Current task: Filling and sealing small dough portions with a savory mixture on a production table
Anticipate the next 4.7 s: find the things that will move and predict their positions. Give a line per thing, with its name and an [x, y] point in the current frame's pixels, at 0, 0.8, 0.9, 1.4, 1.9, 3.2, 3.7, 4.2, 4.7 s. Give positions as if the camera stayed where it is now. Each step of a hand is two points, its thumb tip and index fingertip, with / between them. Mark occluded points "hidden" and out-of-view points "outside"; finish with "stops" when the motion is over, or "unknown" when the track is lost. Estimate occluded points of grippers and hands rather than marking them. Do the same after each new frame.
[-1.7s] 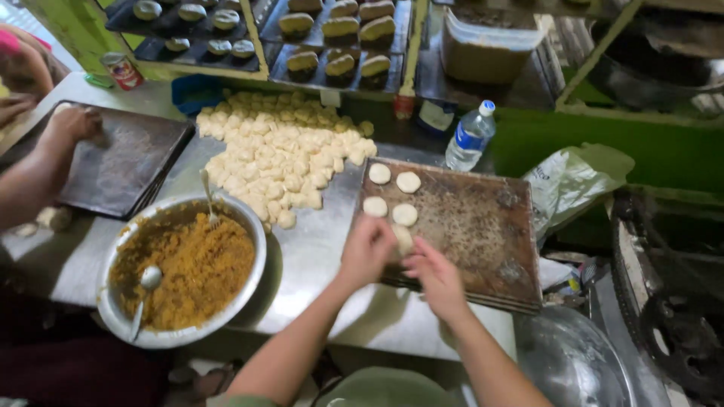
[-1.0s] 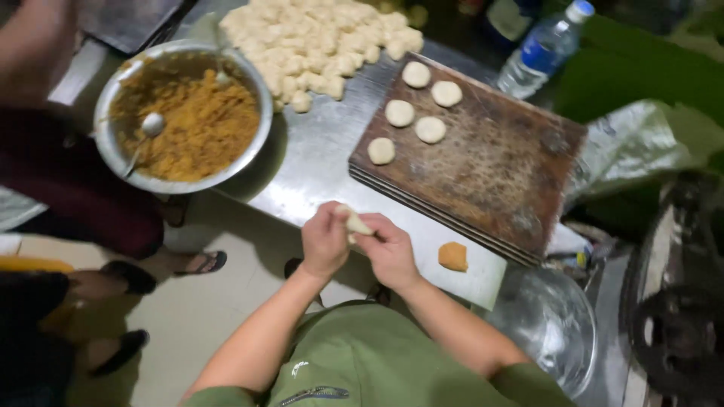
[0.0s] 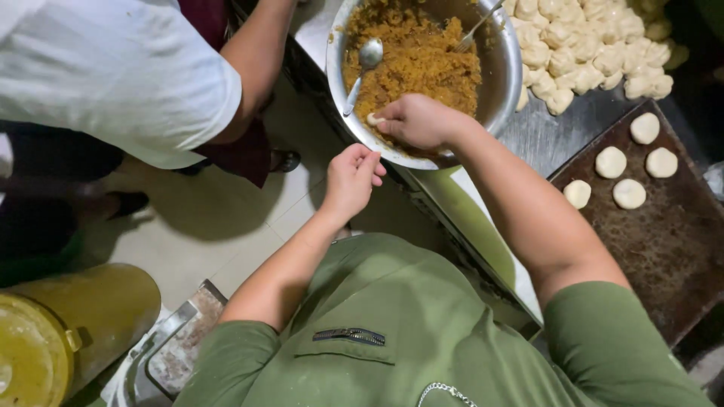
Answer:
small dough portion: [377, 119] [451, 85] [462, 84] [523, 180] [507, 256] [504, 244] [505, 241] [514, 244] [594, 213]
left hand: [374, 154]/[380, 160] [415, 124]/[409, 102] [447, 93]/[442, 64] [550, 178]/[546, 174] [534, 261]/[527, 247] [511, 252]/[519, 244] [516, 263]/[530, 246] [533, 275]/[549, 263] [561, 180]/[570, 164]
right hand: [375, 127]/[373, 129] [471, 78]/[470, 69] [496, 84]/[495, 72] [541, 187]/[550, 173] [542, 259]/[541, 255] [517, 268]/[522, 258] [535, 254]/[538, 231] [529, 250]/[537, 224] [598, 235]/[603, 240]

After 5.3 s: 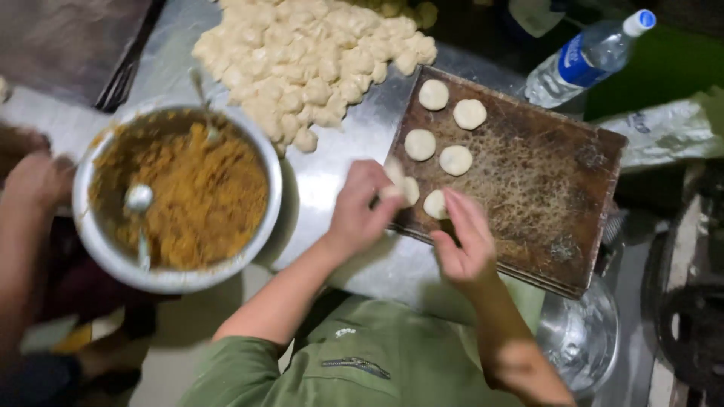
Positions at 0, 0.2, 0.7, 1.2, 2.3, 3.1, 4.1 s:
small dough portion: [391, 181] [403, 232] [310, 274] [253, 265] [262, 194] [354, 237] [384, 259]
left hand: [399, 193]/[387, 186] [404, 239]/[394, 228] [256, 297]/[277, 297] [206, 346]/[137, 319] [181, 246]/[180, 219] [354, 254]/[337, 230] [369, 275]/[370, 270]
right hand: [432, 231]/[440, 204] [404, 252]/[405, 239] [309, 310]/[308, 307] [191, 290]/[191, 284] [245, 223]/[221, 210] [376, 285]/[355, 238] [377, 272]/[382, 266]

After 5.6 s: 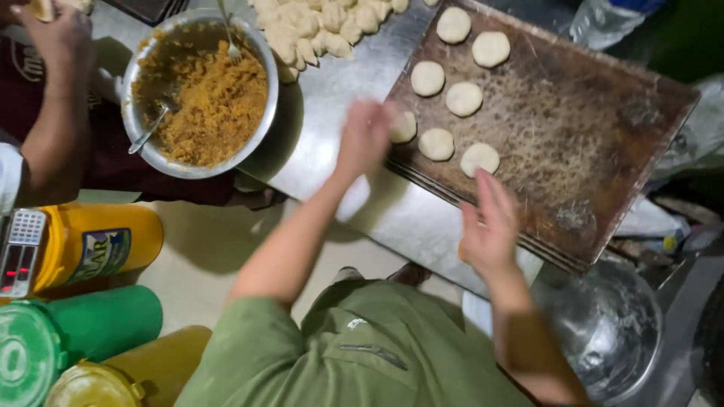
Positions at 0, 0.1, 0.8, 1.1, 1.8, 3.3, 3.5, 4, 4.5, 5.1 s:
small dough portion: [390, 118] [412, 162] [244, 199] [208, 126] [195, 124] [369, 205] [379, 207] [386, 205] [374, 207] [487, 110]
left hand: [383, 118]/[382, 111] [411, 162]/[400, 154] [187, 238]/[155, 191] [173, 185]/[122, 171] [156, 178]/[93, 156] [361, 217]/[363, 200] [369, 205]/[370, 201] [371, 206]/[374, 202] [327, 193]/[335, 181] [366, 136]/[366, 124]
right hand: [464, 204]/[473, 177] [436, 195]/[451, 163] [237, 187]/[243, 192] [176, 135]/[186, 134] [165, 138]/[169, 128] [362, 211]/[366, 199] [375, 204]/[380, 205] [373, 211]/[378, 208] [369, 209]/[378, 199] [454, 182]/[456, 183]

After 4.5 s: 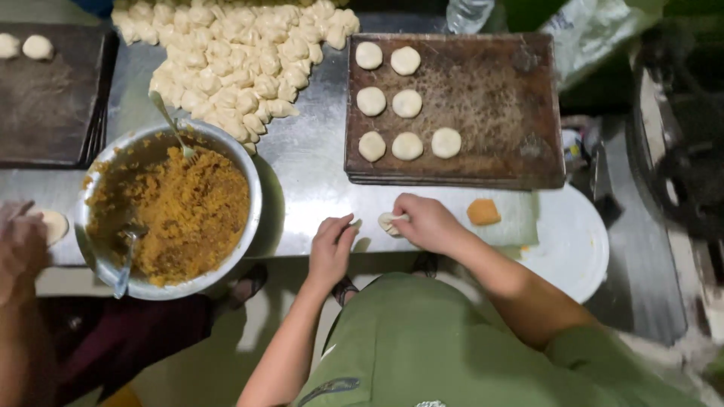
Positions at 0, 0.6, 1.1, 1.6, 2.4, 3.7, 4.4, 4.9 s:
small dough portion: [390, 223] [437, 101] stops
small dough portion: hidden hidden hidden [433, 146] [337, 231] [260, 218] [341, 168] [351, 198]
left hand: [353, 229]/[353, 215] [368, 162]/[361, 152] [351, 19]/[353, 17] [434, 129]/[432, 126] [304, 250]/[286, 240] [203, 288]/[215, 298] [322, 176]/[317, 171] [344, 205]/[341, 191]
right hand: [397, 222]/[399, 210] [461, 160]/[462, 161] [514, 212]/[512, 214] [449, 154]/[453, 127] [334, 237]/[330, 232] [228, 252]/[213, 250] [336, 176]/[328, 158] [367, 217]/[349, 190]

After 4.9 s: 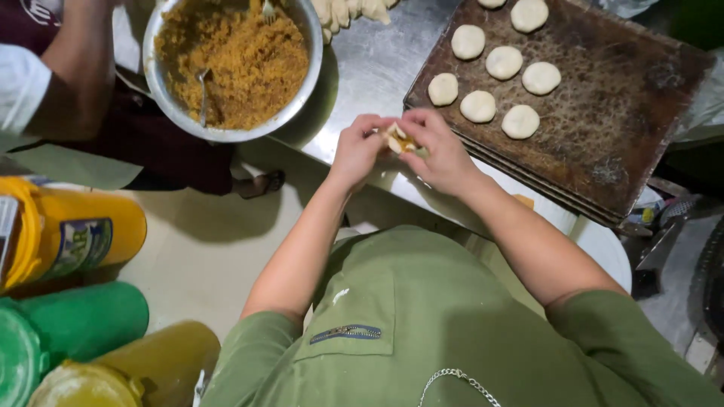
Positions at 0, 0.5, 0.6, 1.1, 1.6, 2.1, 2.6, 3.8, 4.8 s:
small dough portion: [398, 139] [407, 166] [409, 170] [412, 172] [401, 171] [409, 176] [555, 31] stops
small dough portion: hidden hidden hidden hidden hidden hidden hidden [407, 147] [223, 110]
left hand: [388, 136]/[392, 121] [380, 171]/[383, 160] [379, 171]/[381, 143] [383, 172]/[390, 154] [376, 160]/[378, 141] [423, 165]/[415, 157] [446, 46]/[439, 26] [401, 127]/[400, 132] [220, 140]/[204, 130]
right hand: [402, 155]/[399, 120] [404, 169]/[415, 159] [409, 172]/[426, 149] [395, 170]/[403, 161] [409, 157]/[419, 159] [434, 172]/[437, 146] [550, 54]/[564, 43] [405, 159]/[405, 156] [223, 117]/[237, 116]

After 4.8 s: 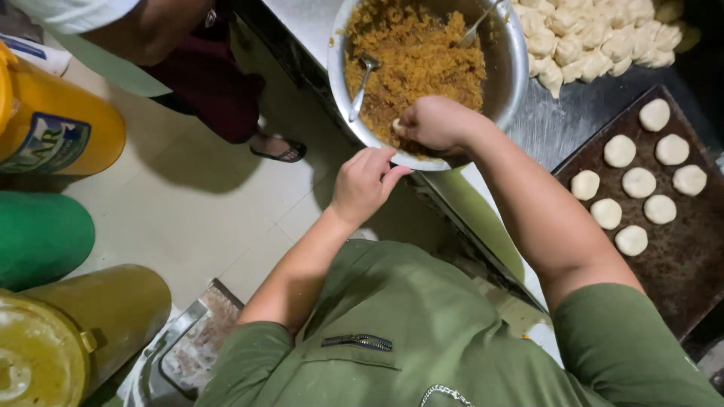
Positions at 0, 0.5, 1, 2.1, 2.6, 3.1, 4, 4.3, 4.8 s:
small dough portion: [399, 127] [419, 147] [520, 160] [502, 214] [492, 223] [493, 220] outside outside outside
left hand: [411, 171]/[395, 152] [409, 170]/[397, 155] [529, 148]/[537, 141] [512, 230]/[517, 207] [513, 229]/[515, 224] [513, 227]/[507, 223] [488, 239]/[488, 228] [536, 224]/[536, 210] [677, 27]/[678, 18]
right hand: [400, 136]/[407, 137] [430, 173]/[431, 153] [558, 182]/[556, 163] [529, 232]/[533, 213] [512, 228]/[512, 228] [512, 230]/[511, 226] outside [714, 219]/[715, 213] [599, 325]/[612, 310]

